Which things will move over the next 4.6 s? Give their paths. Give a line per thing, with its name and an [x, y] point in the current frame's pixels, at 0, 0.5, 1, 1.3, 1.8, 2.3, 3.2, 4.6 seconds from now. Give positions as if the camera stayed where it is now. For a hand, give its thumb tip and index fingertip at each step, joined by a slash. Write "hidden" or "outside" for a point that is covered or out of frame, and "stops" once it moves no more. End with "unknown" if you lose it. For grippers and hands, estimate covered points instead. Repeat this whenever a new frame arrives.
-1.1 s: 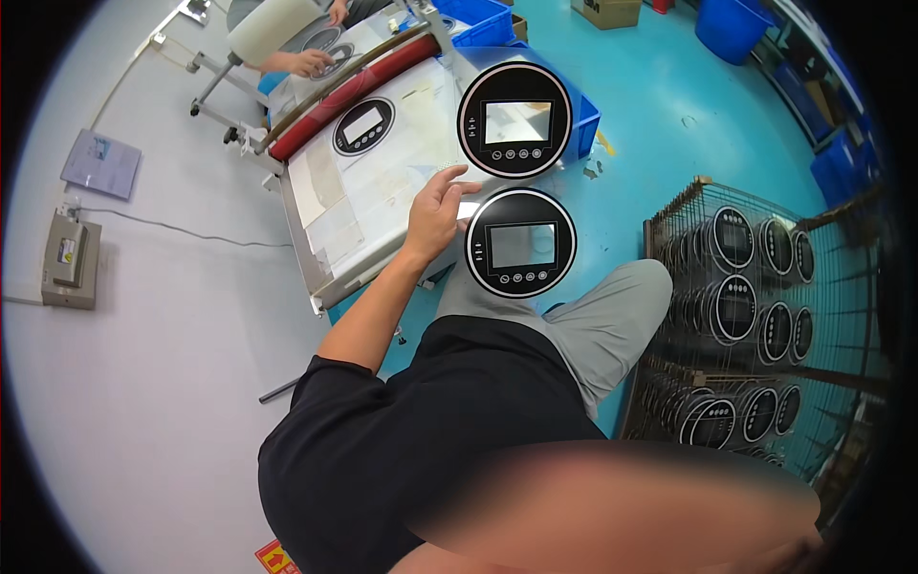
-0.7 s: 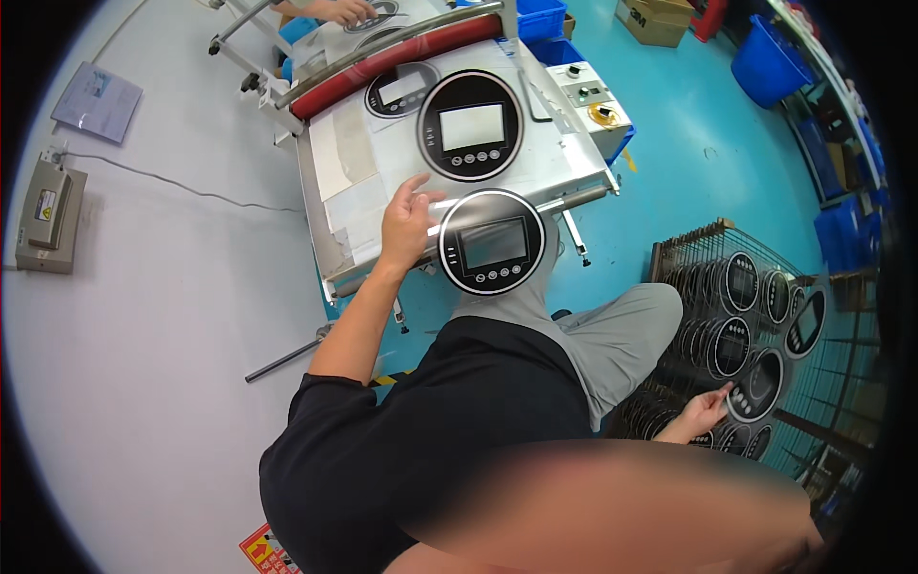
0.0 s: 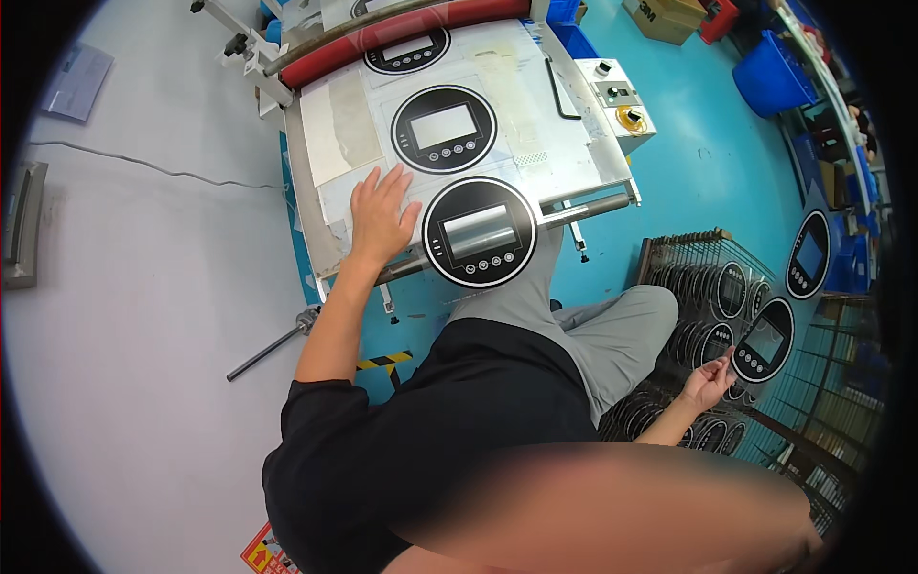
clear sheet with two round black panels: [460, 177] [446, 150] [439, 128] [436, 117] [436, 102] [404, 33] stops
clear sheet with two round black panels: [787, 298] [787, 280] [786, 282] [784, 282] [686, 209] [580, 170] [558, 178] [476, 184]
clear sheet with two round black panels: [746, 293] [746, 293] [746, 293] [746, 293] [746, 293] [746, 293] [715, 319] [740, 270]
left hand: [414, 204]/[406, 174] [403, 177]/[394, 150] [395, 153]/[386, 127] [392, 141]/[383, 115] [432, 131]/[428, 105] [518, 170]/[519, 146] [503, 175]/[499, 150] [410, 191]/[399, 163]
right hand: [729, 364]/[738, 354] [731, 355]/[740, 344] [728, 357]/[737, 347] [725, 356]/[736, 346] [643, 323]/[646, 316] [667, 357]/[671, 342] [695, 377]/[698, 381] [688, 341]/[697, 334]

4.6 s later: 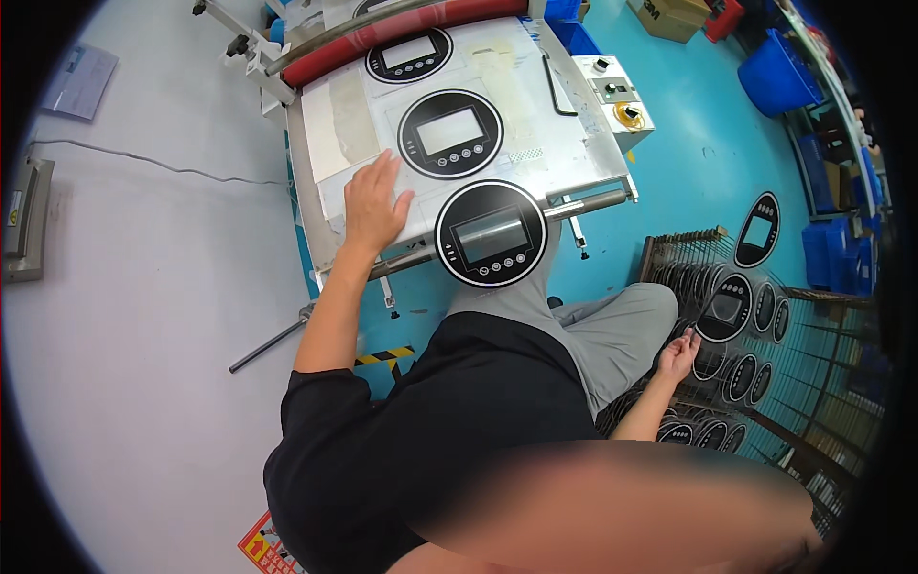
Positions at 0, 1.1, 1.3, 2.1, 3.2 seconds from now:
clear sheet with two round black panels: [469, 181] [438, 138] [436, 130] [409, 105] [504, 97]
clear sheet with two round black panels: [742, 268] [735, 255] [734, 255] [690, 241] [516, 166]
left hand: [404, 188]/[394, 160] [390, 156]/[384, 133] [387, 148]/[381, 125] [374, 119]/[369, 99] [551, 151]/[563, 146]
right hand: [688, 339]/[698, 332] [687, 329]/[695, 321] [686, 329]/[695, 321] [674, 324]/[679, 311] [667, 415]/[670, 413]

